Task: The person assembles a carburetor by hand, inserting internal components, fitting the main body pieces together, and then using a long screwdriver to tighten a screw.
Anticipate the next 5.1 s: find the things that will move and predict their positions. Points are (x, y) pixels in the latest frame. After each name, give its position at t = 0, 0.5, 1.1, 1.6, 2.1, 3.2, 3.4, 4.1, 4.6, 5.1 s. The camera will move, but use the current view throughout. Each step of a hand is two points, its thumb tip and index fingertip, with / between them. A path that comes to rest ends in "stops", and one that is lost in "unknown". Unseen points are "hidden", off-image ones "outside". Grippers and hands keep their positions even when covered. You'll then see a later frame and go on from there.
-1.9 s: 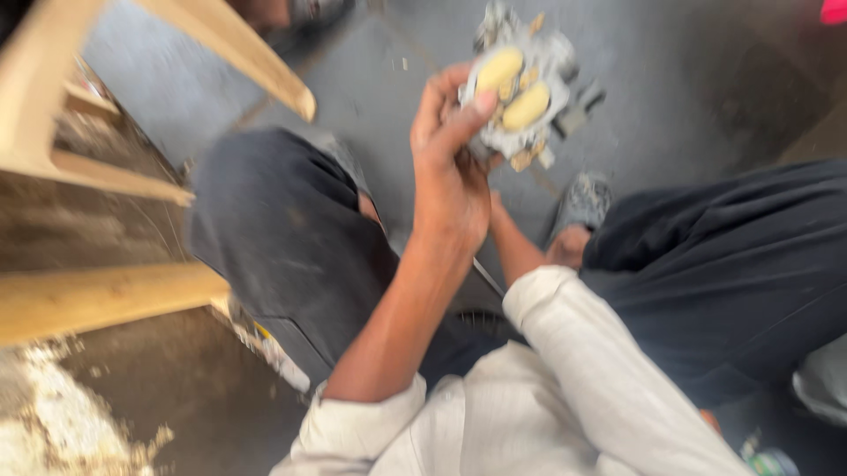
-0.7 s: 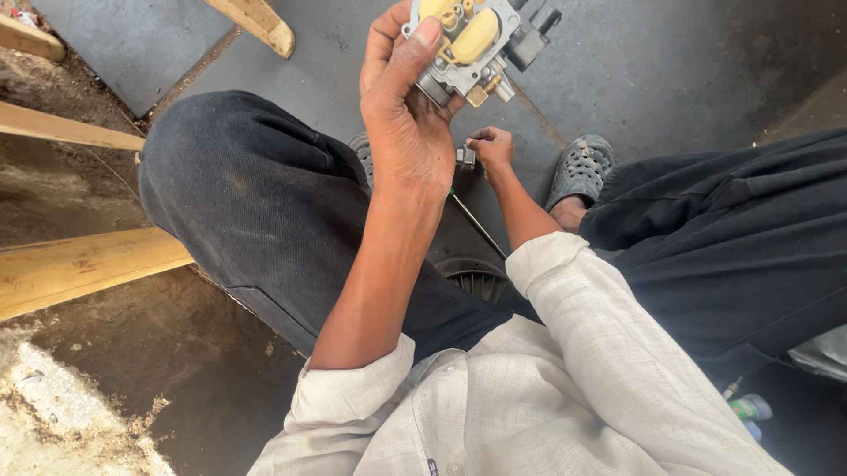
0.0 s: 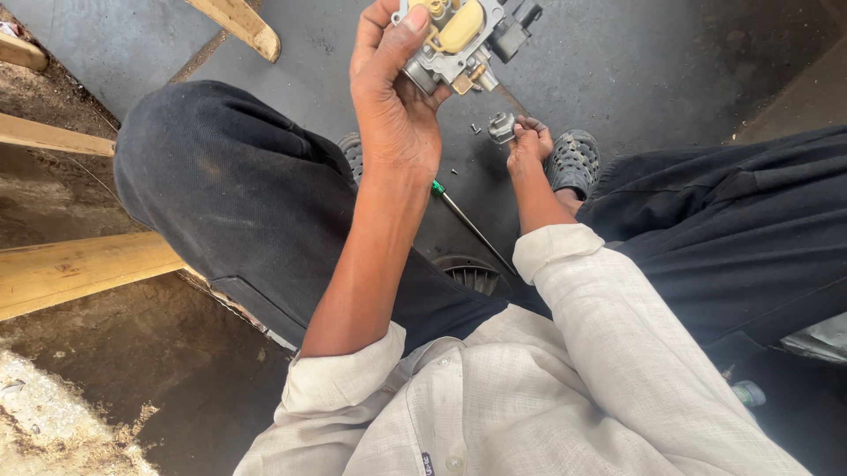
carburetor body with yellow floats: (457, 29) (472, 12) (460, 12) (474, 16) (461, 8) outside (438, 40) (458, 165) (423, 75) (440, 11)
left hand: (409, 24)/(412, 7) (428, 14)/outside (419, 18)/outside (433, 21)/outside (414, 14)/outside (400, 3)/outside (393, 58)/(396, 29) (417, 183)/(417, 147) (386, 88)/(378, 63) (405, 16)/(403, 6)
right hand: (517, 121)/(529, 113) (487, 136)/(489, 125) (470, 147)/(468, 139) (463, 139)/(470, 139) (469, 131)/(469, 132) (503, 97)/(501, 109) (498, 99)/(495, 107) (494, 13)/(505, 14) (515, 23)/(512, 28) (505, 145)/(508, 122)

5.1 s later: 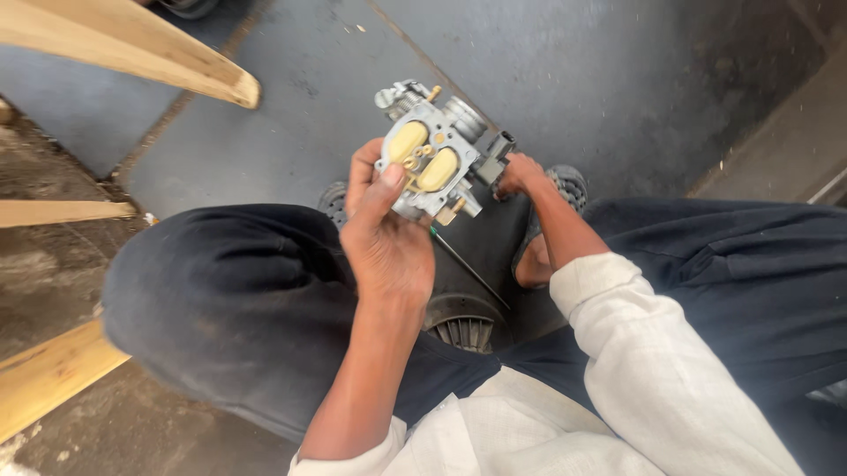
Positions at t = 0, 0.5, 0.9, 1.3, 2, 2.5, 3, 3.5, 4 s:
carburetor body with yellow floats: (430, 156) (465, 179) (486, 209) (497, 233) (507, 224) (512, 226) (517, 230) (526, 252) (518, 251)
gray metal float bowl cover: (503, 189) (552, 28) (549, 139) (543, 417) (573, 351) (600, 351) (610, 356) (496, 327) (489, 323)
left hand: (392, 171)/(389, 144) (397, 168)/(420, 165) (433, 189)/(445, 188) (467, 201)/(476, 200) (464, 198)/(474, 198) (460, 205)/(471, 196) (472, 198)/(493, 184) (482, 192)/(511, 154) (473, 192)/(500, 155)
right hand: (501, 192)/(504, 167) (586, 24)/(588, 43) unknown

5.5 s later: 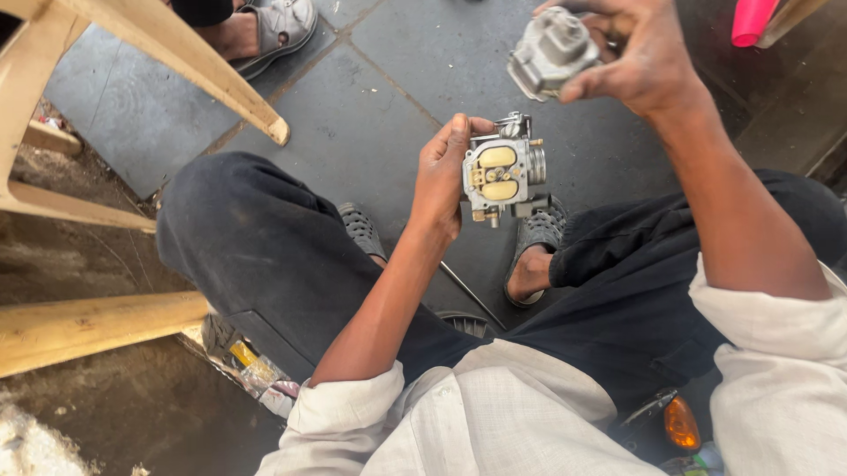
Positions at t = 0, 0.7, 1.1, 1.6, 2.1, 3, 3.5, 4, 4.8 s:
carburetor body with yellow floats: (503, 172) (476, 143) (478, 139) (474, 133) (475, 131) (474, 130) (476, 132) (482, 125) (478, 122)
gray metal float bowl cover: (552, 53) (483, 129) (482, 125) (468, 124) (465, 123) (484, 118) (487, 120) (479, 119) (475, 117)
left hand: (461, 117)/(492, 133) (428, 106)/(459, 125) (429, 103)/(458, 120) (413, 100)/(443, 113) (426, 98)/(450, 106) (433, 102)/(452, 104) (459, 119)/(450, 115) (447, 119)/(441, 118) (442, 118)/(438, 115)
right hand: (562, 103)/(546, 16) (491, 175)/(483, 84) (493, 172)/(481, 77) (529, 102)/(539, 89) (506, 95)/(516, 81) (486, 172)/(468, 75) (490, 173)/(468, 78) (541, 85)/(555, 97) (555, 50)/(530, 58)

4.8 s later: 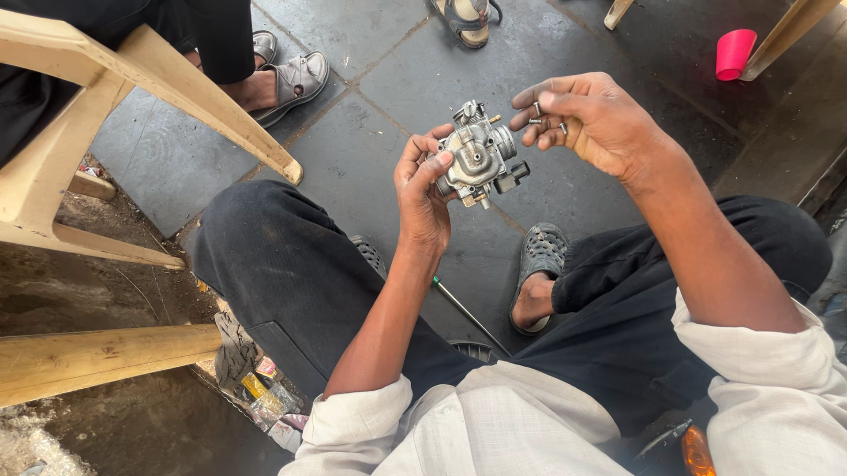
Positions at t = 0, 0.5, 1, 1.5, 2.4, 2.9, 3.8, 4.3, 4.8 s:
carburetor body with yellow floats: (476, 159) (475, 160) (474, 160) (472, 159) (475, 168) (466, 164) (452, 158) stops
gray metal float bowl cover: (474, 155) (472, 156) (470, 154) (469, 155) (471, 163) (461, 158) (446, 149) stops
bunch of small metal screws: (541, 118) (541, 118) hidden hidden hidden hidden (526, 129) (515, 126) hidden
left hand: (445, 156)/(440, 153) (444, 156)/(441, 153) (441, 152)/(439, 152) (442, 153)/(438, 152) (443, 159)/(439, 157) (435, 156)/(428, 158) (416, 150)/(416, 154) stops
right hand: (543, 97)/(522, 103) (538, 108)/(522, 102) (516, 125)/(512, 122) (502, 129)/(502, 123) (489, 146)/(498, 144) (480, 142)/(480, 136) (530, 126)/(516, 117) (518, 120)/(506, 113) (516, 127)/(502, 113)

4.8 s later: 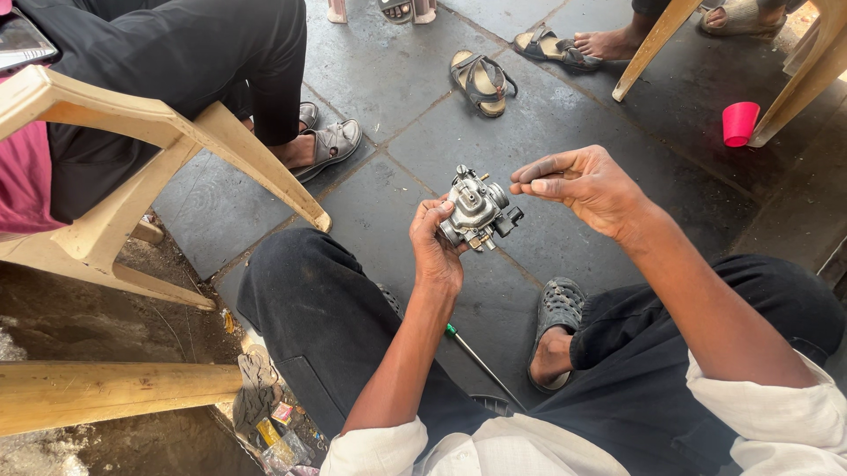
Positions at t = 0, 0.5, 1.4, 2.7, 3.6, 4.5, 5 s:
carburetor body with yellow floats: (476, 210) (476, 211) (475, 211) (474, 210) (474, 210) (484, 220) (487, 224)
gray metal float bowl cover: (471, 202) (470, 203) (472, 203) (474, 200) (476, 201) (481, 212) (486, 215)
left hand: (446, 203)/(446, 207) (444, 204)/(445, 209) (446, 203)/(446, 209) (450, 203)/(447, 208) (453, 201)/(448, 208) (456, 212)/(454, 220) (458, 216)/(457, 219)
right hand: (536, 187)/(523, 173) (515, 207)/(506, 202) (512, 213)/(506, 202) (486, 236)/(485, 220) (481, 238)/(485, 227) (538, 221)/(548, 220) (512, 317)/(510, 304)

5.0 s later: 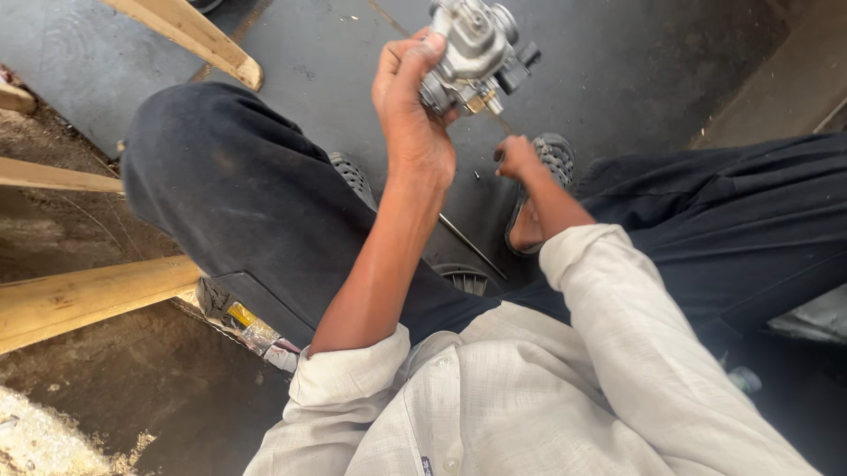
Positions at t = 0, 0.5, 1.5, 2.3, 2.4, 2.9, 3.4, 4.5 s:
carburetor body with yellow floats: (472, 56) (469, 54) (453, 22) (449, 31) (448, 27) stops
gray metal float bowl cover: (470, 40) (463, 39) (450, 6) stops
left hand: (428, 44)/(427, 50) (427, 40)/(420, 52) (410, 12)/(408, 22) (414, 19)/(409, 36) (414, 17)/(409, 35) (418, 18)/(412, 32) stops
right hand: (499, 174)/(496, 159) (475, 164)/(472, 160) (519, 41)/(520, 21) (473, 69)/(472, 54) (471, 72)/(469, 58) (464, 78)/(464, 60) (465, 75)/(460, 50) (479, 62)/(487, 51)

